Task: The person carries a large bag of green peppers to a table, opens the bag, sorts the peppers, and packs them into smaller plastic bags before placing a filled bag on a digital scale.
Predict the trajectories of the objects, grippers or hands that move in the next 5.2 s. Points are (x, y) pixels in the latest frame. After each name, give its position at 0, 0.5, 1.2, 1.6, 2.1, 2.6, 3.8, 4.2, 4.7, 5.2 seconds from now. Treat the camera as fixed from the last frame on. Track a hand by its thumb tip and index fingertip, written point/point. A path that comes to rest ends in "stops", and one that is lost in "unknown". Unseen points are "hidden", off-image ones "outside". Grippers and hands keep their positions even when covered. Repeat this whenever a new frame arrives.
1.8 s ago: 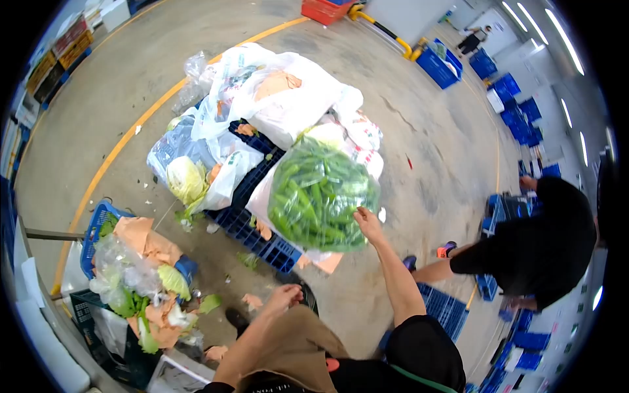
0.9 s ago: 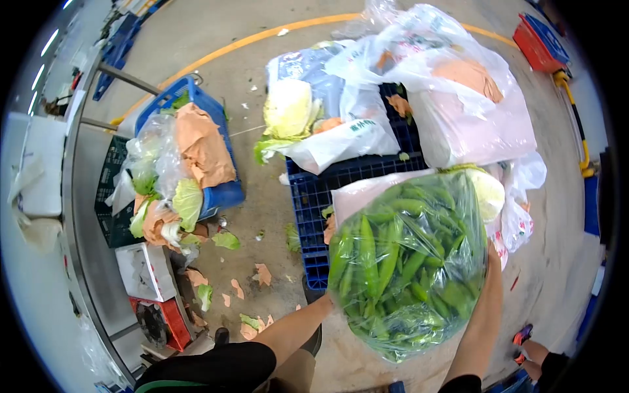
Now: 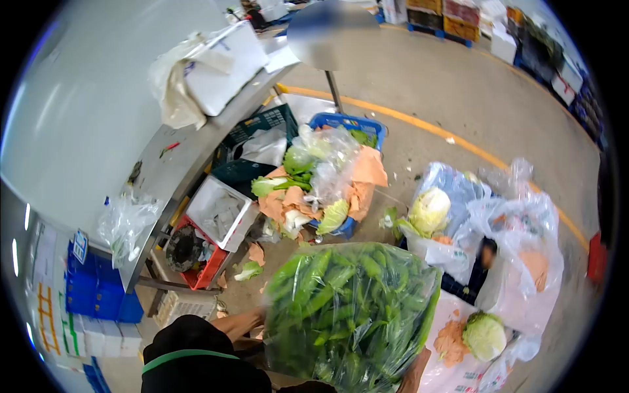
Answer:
large bag of green peppers: (351, 314) (213, 202) (171, 151) (184, 147) (155, 151) (159, 147) (157, 150) (161, 150) (166, 148) (169, 148)
left hand: (288, 289)/(297, 291) (192, 238)/(201, 236) (136, 174)/(141, 169) (135, 170)/(143, 169) (134, 184)/(138, 183) (137, 176)/(138, 172) (126, 189)/(127, 186) (131, 186)/(135, 186) (131, 187)/(136, 186) (135, 208)/(139, 206)
right hand: (422, 334)/(410, 337) (231, 154)/(242, 176) (170, 95)/(175, 101) (187, 93)/(195, 99) (141, 145)/(139, 133) (126, 156)/(131, 140) (132, 191)/(132, 183) (132, 195)/(131, 188) (129, 219)/(131, 216) (143, 236)/(149, 234)

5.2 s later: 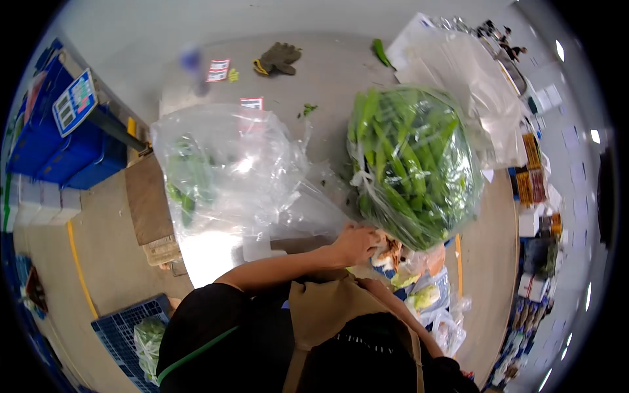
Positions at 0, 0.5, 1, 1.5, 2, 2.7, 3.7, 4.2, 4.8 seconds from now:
large bag of green peppers: (413, 165) (413, 165) (413, 165) (413, 165) (413, 165) (413, 165) (412, 163) (404, 163) (392, 168)
small dark knife: hidden hidden hidden (405, 280) (393, 233) (375, 244) (360, 175) hidden hidden
left hand: (371, 249)/(371, 242) (356, 287)/(352, 283) (359, 294)/(355, 290) (376, 284)/(378, 279) (381, 244)/(380, 243) (374, 215)/(369, 213) (360, 194)/(358, 191) (357, 196)/(355, 192) (359, 202)/(358, 196)
right hand: (358, 290)/(354, 281) (349, 299)/(345, 298) (343, 294)/(341, 296) (407, 284)/(399, 285) (396, 238)/(389, 230) (375, 262)/(370, 261) (371, 178)/(373, 191) (356, 175)/(355, 180) (348, 186)/(351, 191)

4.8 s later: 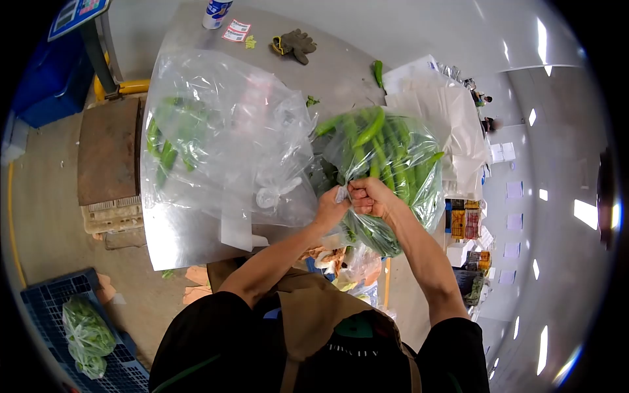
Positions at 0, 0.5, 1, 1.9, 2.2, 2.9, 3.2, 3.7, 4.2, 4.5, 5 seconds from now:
large bag of green peppers: (385, 177) (385, 179) (385, 181) (390, 185) (393, 180) (403, 177) (422, 167) (446, 179) (440, 176) (425, 180) (413, 180)
small dark knife: hidden (357, 220) (339, 214) (316, 204) (394, 242) (424, 236) (426, 221) (438, 191) (438, 167) (465, 189) (407, 257)
left hand: (350, 200)/(348, 195) (336, 233)/(335, 227) (335, 229)/(333, 225) (329, 231)/(331, 224) (349, 183)/(343, 179) (342, 171)/(341, 174) (374, 132)/(375, 140) (487, 111)/(487, 116) (484, 113)/(483, 115) (489, 136)/(486, 138) (435, 103)/(428, 107)
right hand: (351, 183)/(355, 189) (357, 223)/(353, 230) (346, 206)/(341, 210) (318, 215)/(311, 218) (389, 250)/(384, 248) (421, 238)/(425, 233) (422, 222)/(425, 219) (433, 195)/(429, 191) (435, 170)/(440, 164) (463, 189)/(464, 185) (405, 268)/(402, 264)

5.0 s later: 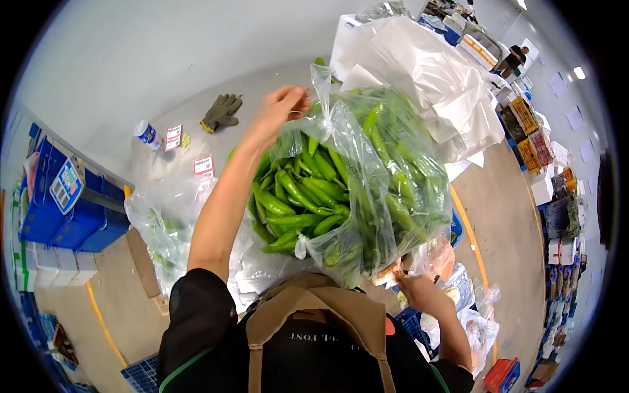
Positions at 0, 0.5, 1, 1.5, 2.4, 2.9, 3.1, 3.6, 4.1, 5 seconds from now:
large bag of green peppers: (359, 185) (331, 188) stops
small dark knife: (405, 273) (328, 298) hidden hidden hidden hidden hidden hidden hidden hidden
clear plastic bag: (172, 226) (172, 226) (172, 226) (170, 258) (153, 230) (160, 243) (173, 247) (163, 254) (163, 262) (166, 250)
handful of green peppers: hidden hidden hidden hidden hidden hidden hidden (261, 202) (264, 201) (212, 193)
left hand: (301, 90)/(308, 97) (209, 234)/(214, 234) (233, 278)/(220, 261) (136, 232)/(144, 222) (127, 269)/(101, 262) (112, 294)/(117, 294) (110, 302)/(118, 303) (116, 282)/(119, 286) (116, 283)/(121, 286) (106, 249)/(115, 240)
right hand: (404, 289)/(400, 285) (349, 303)/(340, 299) (300, 316)/(295, 312) (296, 328)/(290, 321) (137, 210)/(147, 203) (133, 151)/(146, 157) (169, 134)/(174, 146) (268, 222)/(267, 186) (280, 219)/(266, 186) (227, 222)/(200, 183)

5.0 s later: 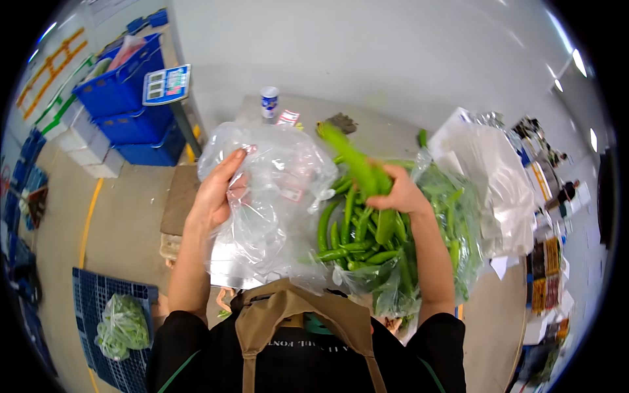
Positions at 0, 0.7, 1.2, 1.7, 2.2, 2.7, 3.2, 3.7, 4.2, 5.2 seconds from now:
clear plastic bag: (267, 196) (257, 189) (263, 184) (257, 190) (257, 197) (252, 187) (245, 189) (245, 195) (245, 195) (237, 192)
handful of green peppers: (366, 177) (259, 183) (262, 161) (253, 158) (248, 165) hidden hidden hidden hidden hidden
handful of green peppers: hidden hidden (362, 222) (362, 222) (361, 214) (326, 189) (267, 149) (257, 179) (252, 180) hidden
handful of green peppers: hidden hidden hidden hidden hidden hidden (324, 230) (324, 230) (323, 228) (258, 193)
left hand: (239, 153)/(251, 153) (231, 179)/(248, 174) (243, 176)/(258, 175) (238, 204)/(241, 190) (247, 251)/(252, 251) (221, 184)/(238, 180) (188, 198)/(206, 183) (183, 197)/(198, 177) (194, 201)/(209, 181) (187, 226)/(212, 195)
right hand: (367, 203)/(358, 165) (291, 173)/(287, 178) (384, 207)/(388, 187) (368, 216)/(344, 208) (374, 197)/(359, 188) (329, 193)/(319, 173) (281, 145)/(277, 126) (350, 225)/(351, 197) (337, 250)/(334, 232) (251, 183)/(244, 176)

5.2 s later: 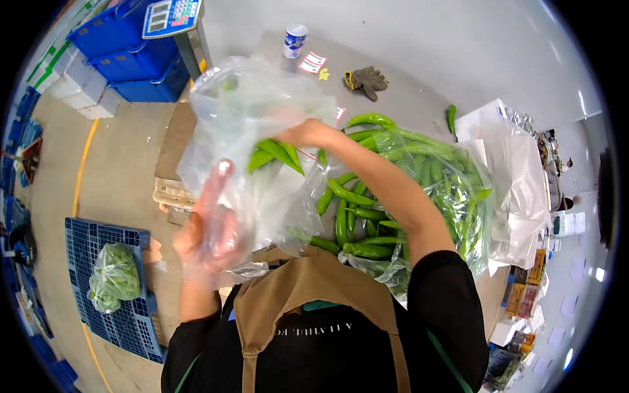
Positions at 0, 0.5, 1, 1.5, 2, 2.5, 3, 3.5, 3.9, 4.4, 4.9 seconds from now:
clear plastic bag: (258, 157) (269, 153) (254, 159) (255, 161) (247, 154) (252, 148) (251, 144) (267, 146) (257, 146) (260, 135) (270, 134)
handful of green peppers: (278, 152) (283, 154) (259, 168) (266, 184) (275, 175) (274, 163) (272, 165) (275, 163) (278, 162) (279, 152) (288, 156)
handful of green peppers: (344, 196) (344, 196) (343, 202) (346, 182) (253, 139) (247, 142) hidden hidden hidden hidden hidden
handful of green peppers: hidden hidden hidden hidden (301, 219) (301, 219) (305, 225) (285, 160) (242, 141) (245, 132) (259, 130)
handful of green peppers: hidden hidden hidden hidden (374, 143) (374, 143) (374, 143) (374, 143) (374, 143) (373, 136) (413, 126)
left hand: (186, 215)/(223, 163) (194, 173)/(223, 136) (192, 180)/(219, 141) (201, 180)/(228, 142) (200, 178)/(222, 137) (190, 161)/(211, 121) (179, 179)/(193, 133) (205, 185)/(221, 135) (173, 172)/(187, 135) (185, 157)/(197, 121) (211, 142)/(224, 108)
right hand: (268, 136)/(259, 125) (359, 215)/(337, 207) (359, 212)/(339, 203) (360, 188)/(346, 157) (240, 128)/(237, 120) (343, 199)/(328, 192) (313, 225)/(300, 217) (265, 172)/(264, 161) (338, 145)/(328, 140) (367, 147)/(356, 133) (420, 108)/(404, 92)

